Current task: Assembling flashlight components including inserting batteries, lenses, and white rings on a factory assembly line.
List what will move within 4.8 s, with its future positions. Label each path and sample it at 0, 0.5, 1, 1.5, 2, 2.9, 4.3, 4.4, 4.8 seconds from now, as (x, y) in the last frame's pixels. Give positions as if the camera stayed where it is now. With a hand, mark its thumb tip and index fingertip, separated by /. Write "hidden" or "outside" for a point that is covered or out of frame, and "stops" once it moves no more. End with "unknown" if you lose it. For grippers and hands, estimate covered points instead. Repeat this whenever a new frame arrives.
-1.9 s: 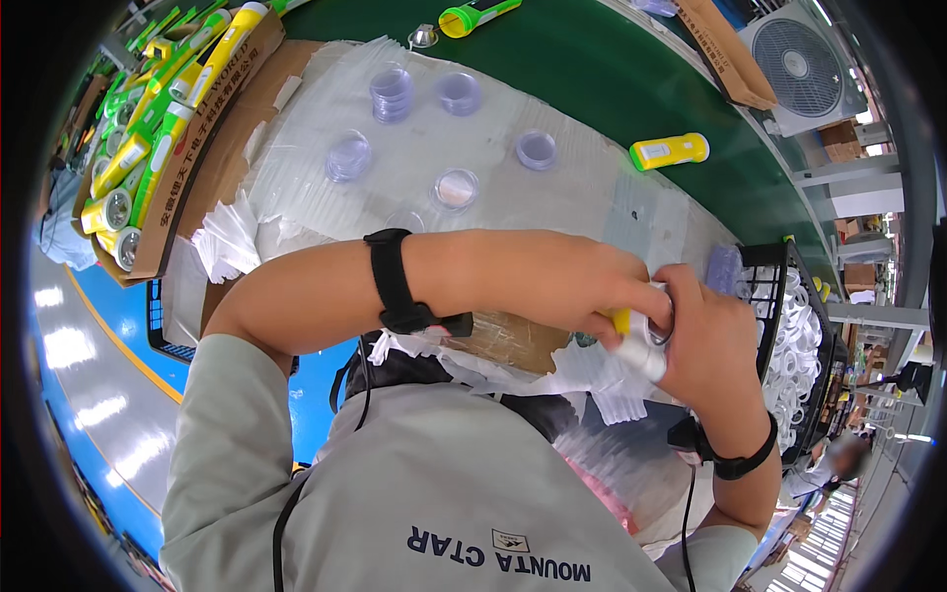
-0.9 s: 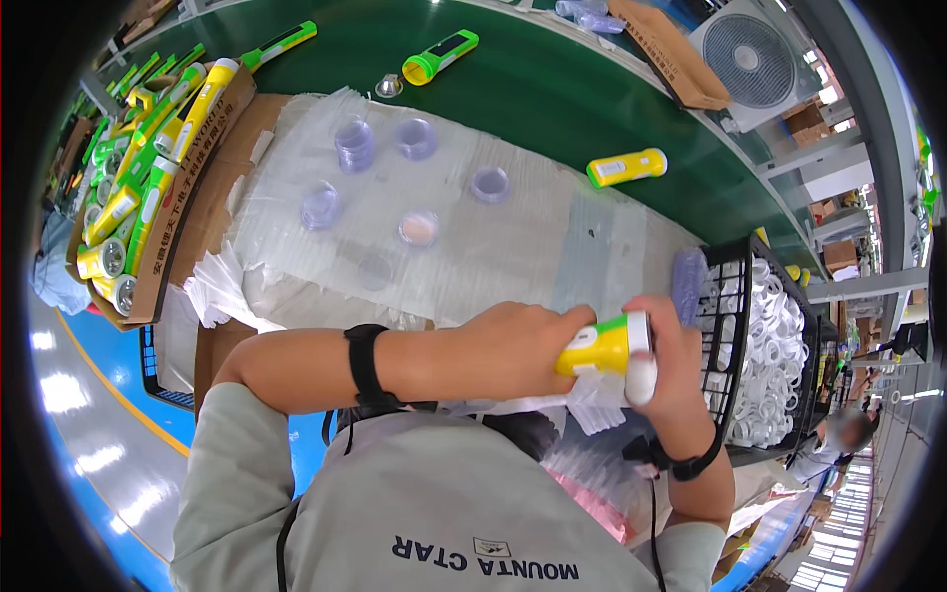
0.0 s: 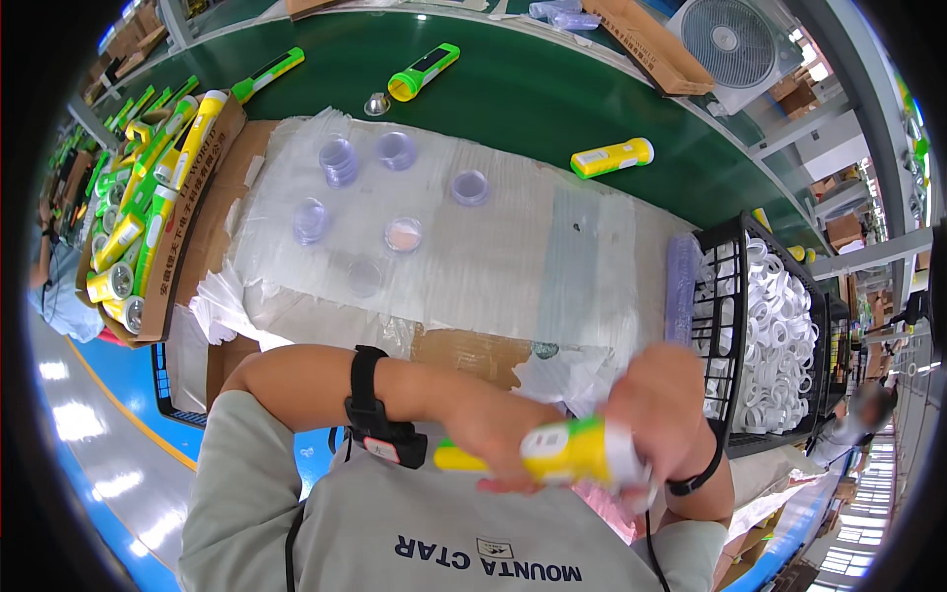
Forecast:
yellow and green flashlight: (545, 451) (547, 419) (571, 377) (582, 364) (590, 329) (589, 408) (586, 170) stops
yellow and green flashlight: (425, 71) (425, 71) (425, 71) (425, 71) (425, 71) (425, 71) (549, 143) (547, 225) (449, 341)
white plastic ring: (621, 451) (635, 423) (646, 364) (623, 349) (643, 323) (655, 397) (606, 135) stops
left hand: (528, 482)/(559, 468) (542, 452)/(561, 427) (580, 418)/(588, 385) (571, 398)/(580, 346) (555, 348)/(582, 301) (572, 442)/(602, 395) (501, 173)/(556, 117) (501, 241)/(557, 172) (474, 398)/(472, 339)
right hand: (607, 431)/(606, 395) (621, 456)/(600, 390) (665, 376)/(632, 342) (616, 348)/(610, 320) (629, 328)/(647, 297) (647, 434)/(623, 362) (562, 239)/(604, 186) (532, 231)/(576, 168) (431, 373)/(422, 314)

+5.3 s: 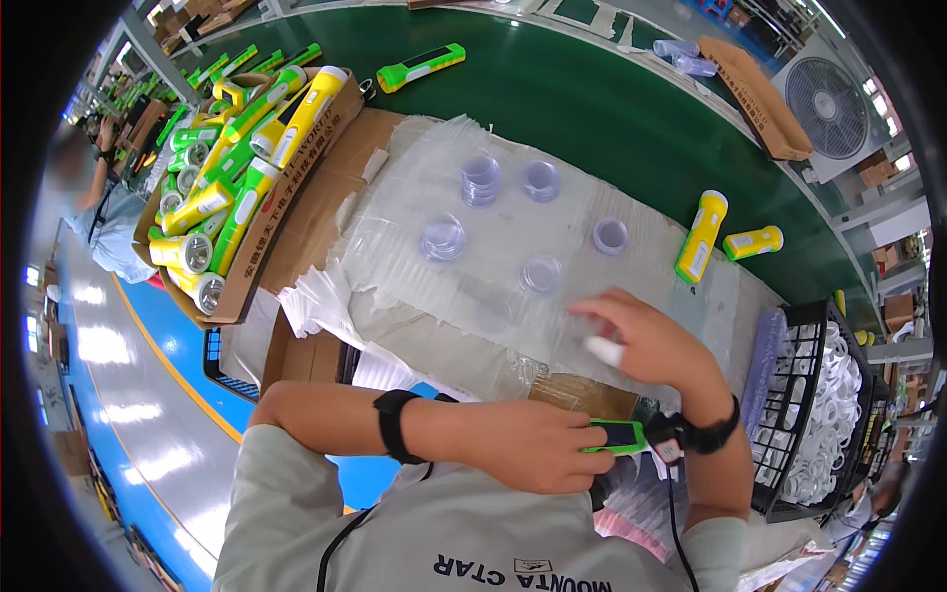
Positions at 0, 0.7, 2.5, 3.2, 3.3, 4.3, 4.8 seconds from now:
yellow and green flashlight: (607, 437) (644, 444) (698, 379) (682, 382) stops
silver reflector cup: hidden hidden (710, 384) (688, 383) (690, 384) (694, 396) (687, 392)
clear round lens: (542, 272) (552, 276) (713, 385) (689, 384) (690, 384) (687, 397) (694, 392)
left hand: (570, 481)/(573, 465) (620, 510)/(630, 500) (679, 411)/(708, 361) (665, 412)/(695, 362) (665, 413)/(696, 363) (654, 432)/(705, 383) (654, 428)/(697, 367)
right hand: (585, 367)/(565, 329) (529, 296)/(534, 286) (716, 411)/(723, 380) (679, 451)/(693, 407) (679, 451)/(693, 406) (679, 441)/(695, 408) (710, 384)/(750, 330)

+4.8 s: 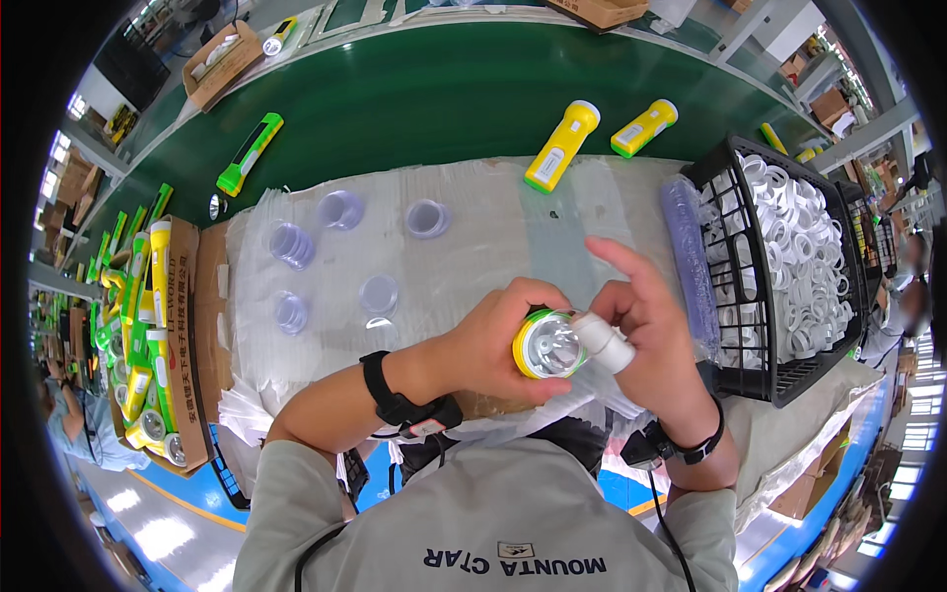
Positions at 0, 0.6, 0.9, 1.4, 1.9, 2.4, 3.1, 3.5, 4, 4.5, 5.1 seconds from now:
yellow and green flashlight: (545, 346) (545, 351) (521, 344) (521, 322) (534, 323) (544, 328) (556, 334) (560, 330) (565, 334) (570, 338) (590, 298)
silver reflector cup: (552, 348) (553, 351) (519, 341) (507, 317) (539, 322) (559, 325) (584, 325) hidden hidden hidden hidden
clear round lens: (553, 348) (554, 351) (519, 341) (507, 317) (539, 322) (561, 325) (585, 325) hidden hidden hidden hidden
white plastic ring: hidden hidden hidden hidden (769, 269) (553, 328) (575, 331) (579, 327) (582, 325) (590, 334) (601, 292)
left hand: (556, 390)/(564, 308) (556, 396)/(571, 325) (537, 380)/(541, 320) (529, 365)/(514, 282) (544, 371)/(537, 277) (559, 362)/(559, 256) (546, 357)/(583, 334) (556, 359)/(588, 333) (558, 353)/(586, 327) (560, 358)/(589, 334) (576, 359)/(603, 320)
right hand: (582, 323)/(604, 237) (566, 346)/(566, 261) (606, 326)/(614, 244) (772, 286)/(769, 284) (763, 304)/(788, 199) (605, 360)/(525, 252) (574, 355)/(564, 282) (559, 350)/(567, 275) (596, 353)/(578, 260) (574, 358)/(578, 280) (575, 324)/(607, 265)

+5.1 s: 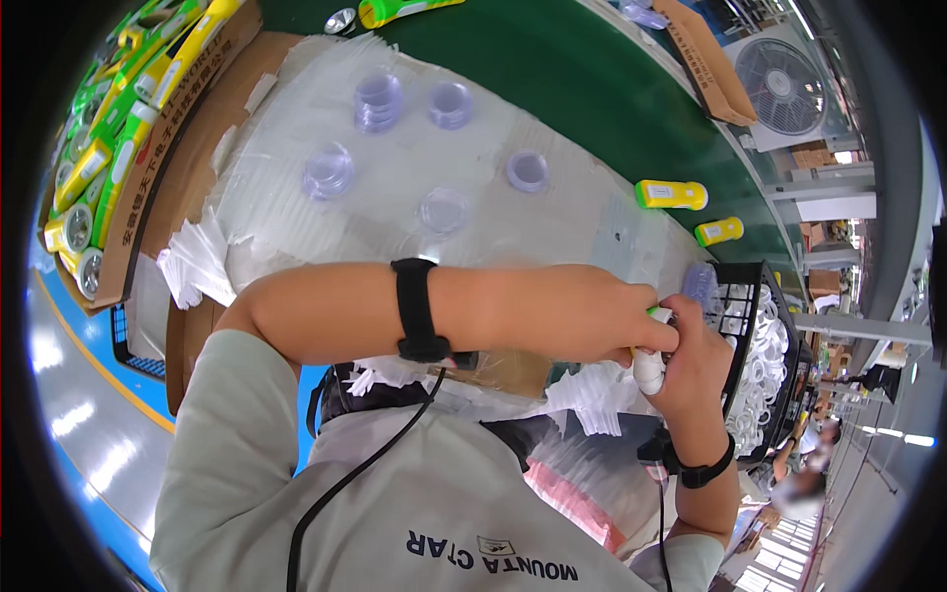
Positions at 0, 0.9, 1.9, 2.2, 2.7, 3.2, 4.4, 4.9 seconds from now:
yellow and green flashlight: (648, 326) (677, 219) (596, 508) (625, 429) (621, 360) (622, 446) (630, 434) (640, 422)
white plastic ring: (660, 326) (717, 237) (648, 507) (667, 443) (662, 353) (665, 447) (666, 432) (681, 405)
left hand: (615, 370)/(653, 348) (629, 223)/(685, 187) (538, 503)/(573, 480) (589, 454)/(609, 395) (578, 381)/(607, 336) (565, 479)/(612, 434) (600, 459)/(620, 412) (615, 439)/(640, 389)
right hand: (625, 340)/(666, 307) (651, 352)/(684, 317) (667, 518)/(666, 491) (682, 470)/(670, 417) (664, 345)/(660, 334) (654, 466)/(670, 436) (671, 438)/(693, 410) (696, 410)/(715, 380)

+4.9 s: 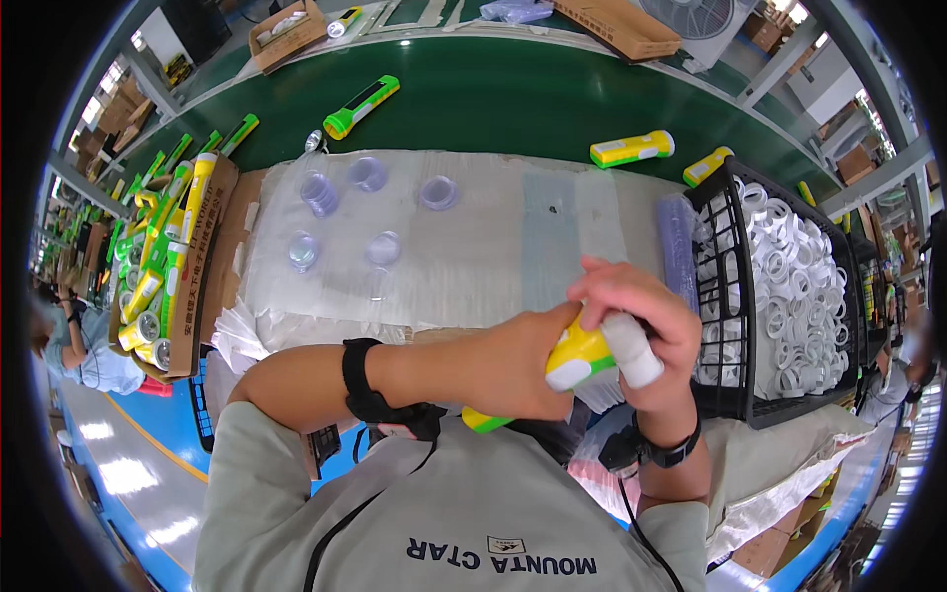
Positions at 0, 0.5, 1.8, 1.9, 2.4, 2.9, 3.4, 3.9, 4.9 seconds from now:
yellow and green flashlight: (567, 366) (589, 492) (560, 346) (555, 355) (544, 365) (545, 370) (525, 347) (541, 325) (374, 245)
white plastic ring: (617, 334) hidden (645, 308) (642, 311) (628, 314) (634, 324) (603, 365) (614, 316) (418, 199)
left hand: (569, 396)/(594, 339) (552, 517)/(601, 486) (584, 352)/(577, 318) (584, 342)/(581, 351) (580, 340)/(577, 367) (559, 411)/(572, 382) (496, 360)/(506, 312) (494, 358)/(500, 303) (342, 304)/(324, 249)
right hand: (608, 329)/(599, 283) (640, 551)/(620, 552) (634, 287)/(623, 248) (648, 295)/(642, 237) (632, 307)/(621, 247) (648, 319)/(632, 259) (604, 366)/(600, 312) (608, 316)/(603, 289) (568, 358)/(576, 267)

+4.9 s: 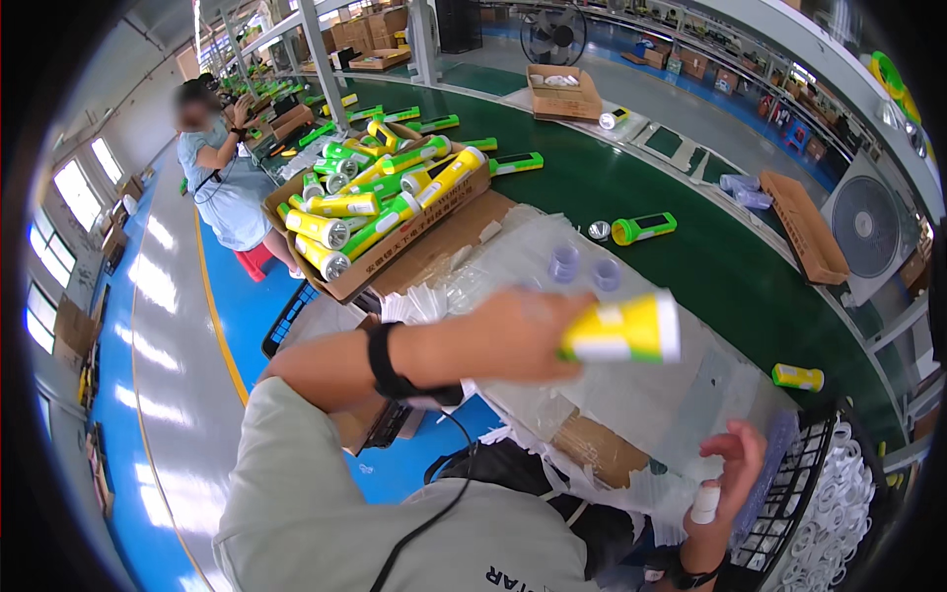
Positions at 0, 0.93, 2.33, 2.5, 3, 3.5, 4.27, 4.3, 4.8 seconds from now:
yellow and green flashlight: (599, 332) (517, 172) stops
yellow and green flashlight: (644, 228) (662, 223) (641, 432) (639, 450) (640, 428) (681, 424) (684, 405) (687, 407) (671, 404)
silver reflector cup: (598, 231) (581, 242) hidden hidden hidden (665, 448) (635, 405) (636, 406) (649, 422)
clear round lens: (591, 338) (591, 338) (591, 338) (591, 338) (616, 337) (696, 417) (665, 404) (666, 405) (679, 402)
left hand: (564, 360)/(575, 312) (629, 239)/(629, 219) (666, 484)/(685, 466) (647, 512)/(668, 501) (657, 493)/(694, 474) (665, 464)/(718, 380) (644, 444)/(677, 399) (644, 442)/(676, 397) (660, 443)/(688, 397)
right hand: (702, 480)/(733, 425) (708, 463)/(716, 447) (682, 409)/(683, 383) (623, 358)/(625, 337) (630, 344)/(635, 342) (701, 428)/(722, 388) (816, 549)/(819, 534) (808, 552)/(813, 538) (820, 548)/(836, 532)

